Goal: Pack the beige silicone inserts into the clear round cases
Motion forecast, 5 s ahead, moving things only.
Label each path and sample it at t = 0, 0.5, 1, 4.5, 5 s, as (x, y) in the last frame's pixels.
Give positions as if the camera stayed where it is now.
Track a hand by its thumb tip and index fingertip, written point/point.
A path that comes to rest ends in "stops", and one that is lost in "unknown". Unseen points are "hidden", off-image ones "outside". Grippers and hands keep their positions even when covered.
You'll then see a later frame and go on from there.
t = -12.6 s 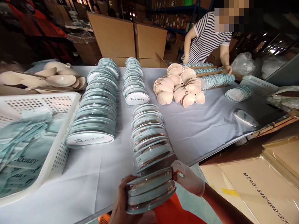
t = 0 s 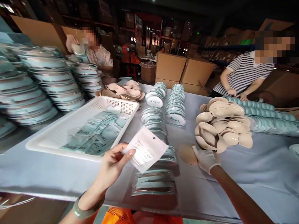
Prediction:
beige silicone insert: (192, 155) (185, 155) (168, 154) hidden hidden
small white sachet: (145, 149) (157, 159) hidden hidden hidden
beige silicone insert: hidden hidden hidden (175, 148) (172, 131)
left hand: (138, 154)/(133, 155) (152, 153)/(152, 153) (170, 142)/(165, 133) unknown

